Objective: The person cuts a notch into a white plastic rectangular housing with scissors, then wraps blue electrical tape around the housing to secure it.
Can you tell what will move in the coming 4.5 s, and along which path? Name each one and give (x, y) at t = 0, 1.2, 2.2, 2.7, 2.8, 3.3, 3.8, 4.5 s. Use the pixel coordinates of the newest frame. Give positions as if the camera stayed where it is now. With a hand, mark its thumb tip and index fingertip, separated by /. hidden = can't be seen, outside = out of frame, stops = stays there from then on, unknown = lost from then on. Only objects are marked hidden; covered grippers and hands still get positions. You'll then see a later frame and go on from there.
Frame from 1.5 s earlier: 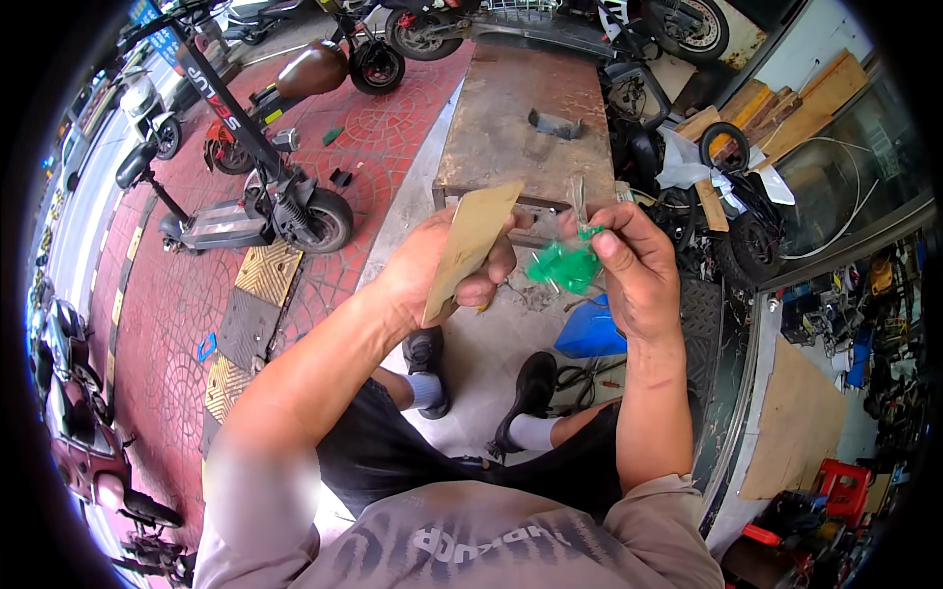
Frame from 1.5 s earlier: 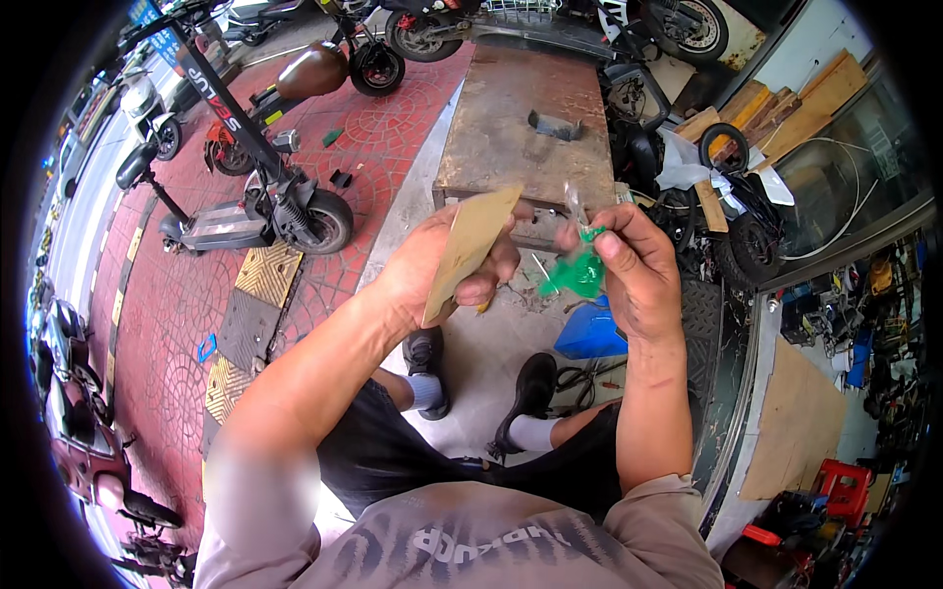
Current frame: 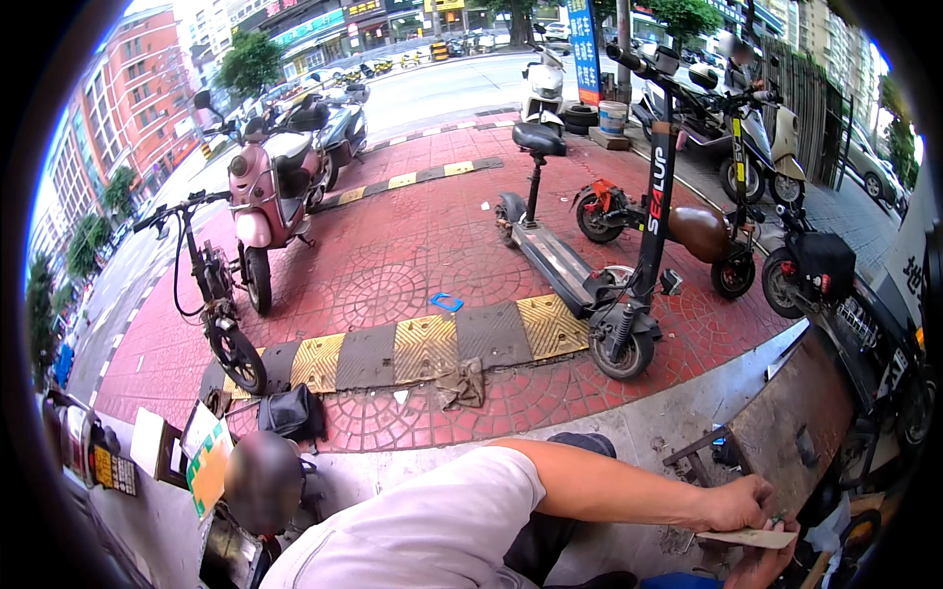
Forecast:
white notched plastic plate: (748, 537) (774, 434) (780, 571) outside outside hidden hidden outside
left hand: (771, 526)/(762, 523) (784, 404)/(774, 437) (783, 458)/(783, 468) outside outside outside outside outside

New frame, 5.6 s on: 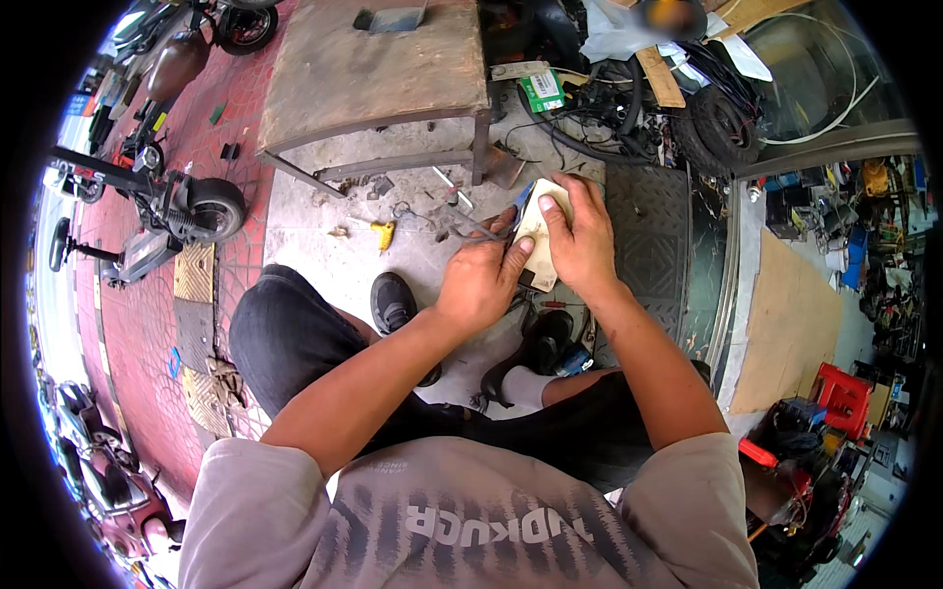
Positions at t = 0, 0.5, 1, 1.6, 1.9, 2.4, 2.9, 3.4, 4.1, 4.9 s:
left hand: (527, 246)/(515, 235) (530, 252)/(516, 243) (508, 237)/(510, 218) (507, 216)/(495, 226) (507, 215)/(499, 229) (516, 210)/(503, 217) (500, 227)/(500, 225) (506, 237)/(492, 222) (515, 245)/(496, 238) (518, 240)/(499, 237)
right hand: (545, 201)/(557, 176) (533, 209)/(558, 175) (535, 205)/(553, 177) (536, 203)/(552, 176) (539, 202)/(552, 177) (535, 202)/(554, 172) (534, 202)/(553, 173) (537, 203)/(553, 172) (532, 206)/(553, 176) (564, 199)/(571, 186)

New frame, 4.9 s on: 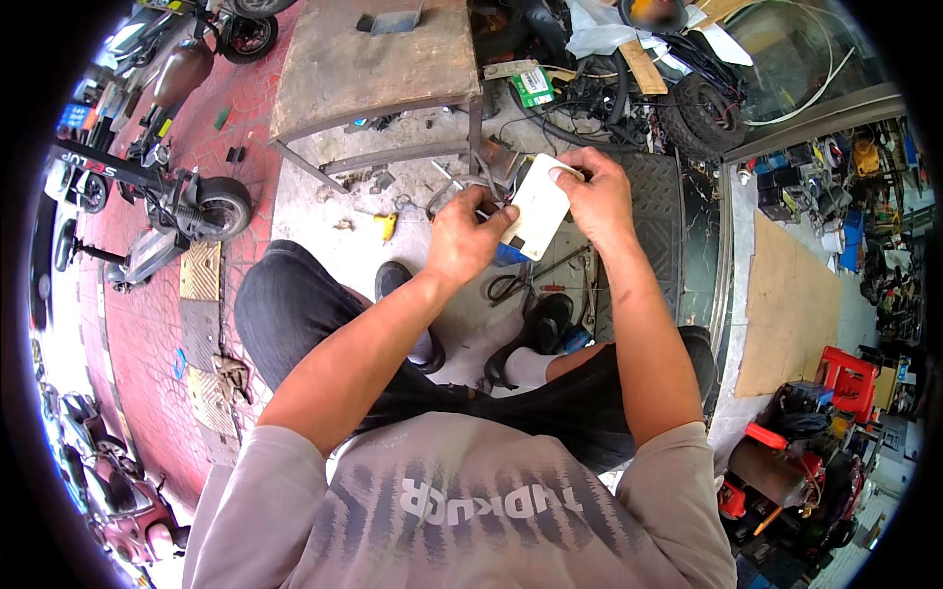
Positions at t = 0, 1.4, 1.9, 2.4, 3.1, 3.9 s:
white notched plastic plate: (539, 206) (483, 179) (486, 175) (551, 189) (551, 223) (559, 286)
black-handled scissors: (528, 280) hidden hidden (619, 274) (610, 288) (594, 343)
left hand: (513, 212)/(496, 213) (489, 172)/(505, 161) (494, 184)/(509, 160) (555, 214)/(567, 189) (543, 248)/(561, 225) (552, 305)/(561, 292)
right hand: (553, 174)/(560, 163) (505, 286)/(524, 302) (529, 284)/(528, 289) (610, 313)/(611, 286) (584, 346)/(616, 296) (568, 377)/(573, 307)

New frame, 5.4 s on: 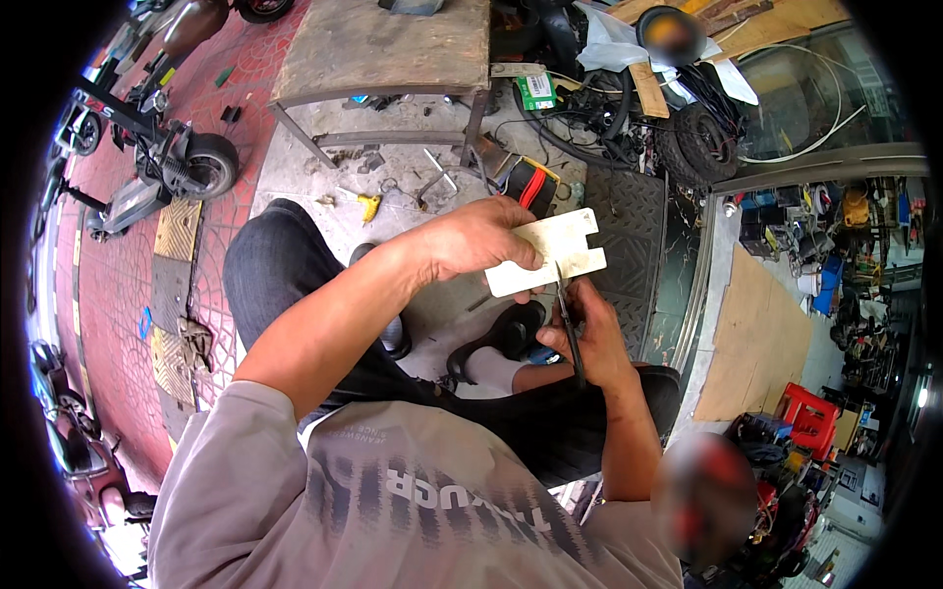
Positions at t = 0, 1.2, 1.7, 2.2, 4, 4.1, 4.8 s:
white notched plastic plate: (545, 252) (554, 247) (554, 237) (556, 242) (564, 242) stops
left hand: (540, 267)/(550, 259) (549, 267)/(557, 258) (548, 253)/(562, 239) stops
right hand: (536, 333)/(555, 290) (536, 333)/(570, 311) (537, 331)/(559, 290) (531, 333)/(563, 295) (534, 336)/(581, 309) (534, 336)/(581, 310) (538, 333)/(589, 316)

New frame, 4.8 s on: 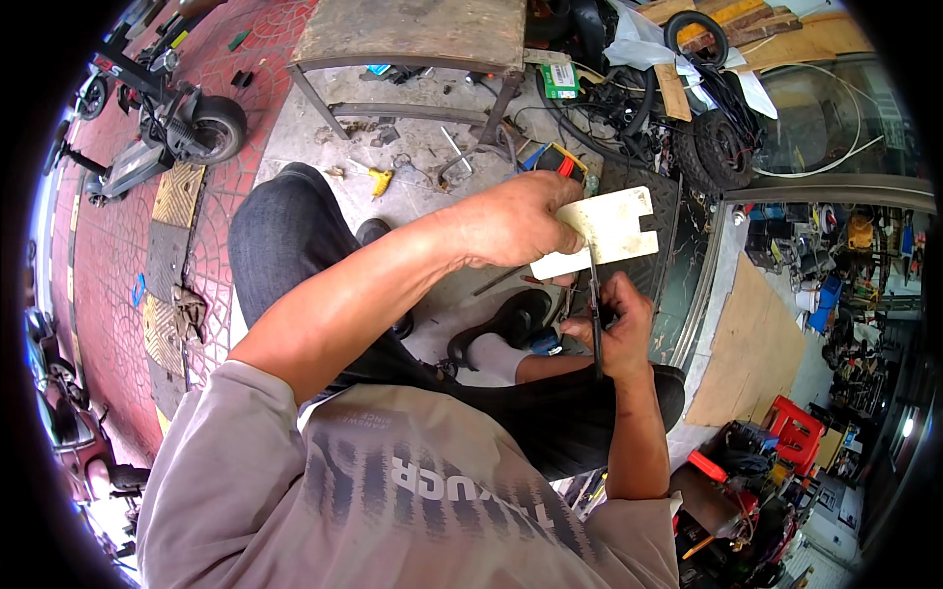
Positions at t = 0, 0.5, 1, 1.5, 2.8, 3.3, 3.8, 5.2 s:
white notched plastic plate: (595, 231) (598, 227) (595, 252) (607, 264) (619, 269) (623, 265) (624, 277) (623, 275)
black-handled scissors: (595, 300) (606, 292) (617, 326) (618, 337) (617, 351) stops
left hand: (580, 250)/(583, 230) (596, 236)/(599, 229) (604, 266)/(610, 250) (614, 279)/(620, 262) (624, 285)/(637, 261) (626, 286)/(640, 260) stops
right hand: (554, 324)/(605, 311) (579, 325)/(585, 288) (616, 354)/(567, 275) (583, 353)/(574, 270) (578, 332)/(587, 268) (584, 334)/(591, 275) (578, 342)/(589, 261) (576, 319)/(601, 269)

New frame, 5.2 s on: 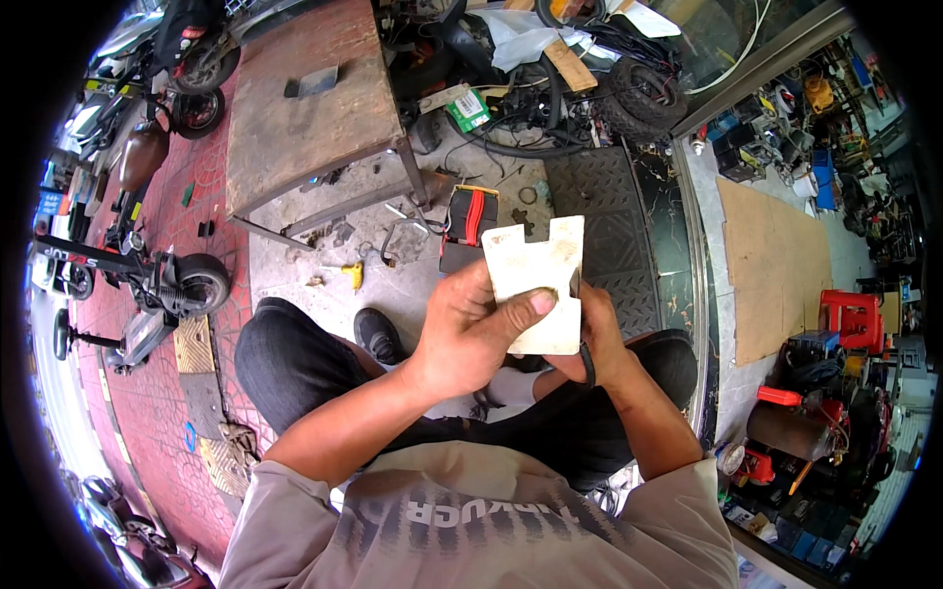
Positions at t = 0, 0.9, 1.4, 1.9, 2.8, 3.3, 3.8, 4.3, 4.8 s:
white notched plastic plate: (536, 284) (516, 283) (533, 290) (488, 253) (501, 210) (387, 186) (398, 176) (474, 241) (468, 235)
black-handled scissors: (585, 350) (625, 259) (609, 263) (591, 271) (596, 234) (388, 123) (324, 127) stops
left hand: (546, 298)/(554, 266) (521, 284)/(537, 254) (540, 304)/(551, 281) (496, 256)/(506, 233) (513, 213)/(518, 181) (379, 180)/(383, 149) (381, 196)/(393, 182) (427, 239)/(430, 239) (440, 223)/(438, 236)
right hand: (528, 337)/(533, 282) (581, 294)/(577, 258) (569, 293)/(559, 258) (562, 291)/(577, 272) (597, 246)/(605, 223) (408, 120)/(409, 109) (435, 162)/(433, 150) (477, 214)/(464, 199) (467, 205)/(462, 185)

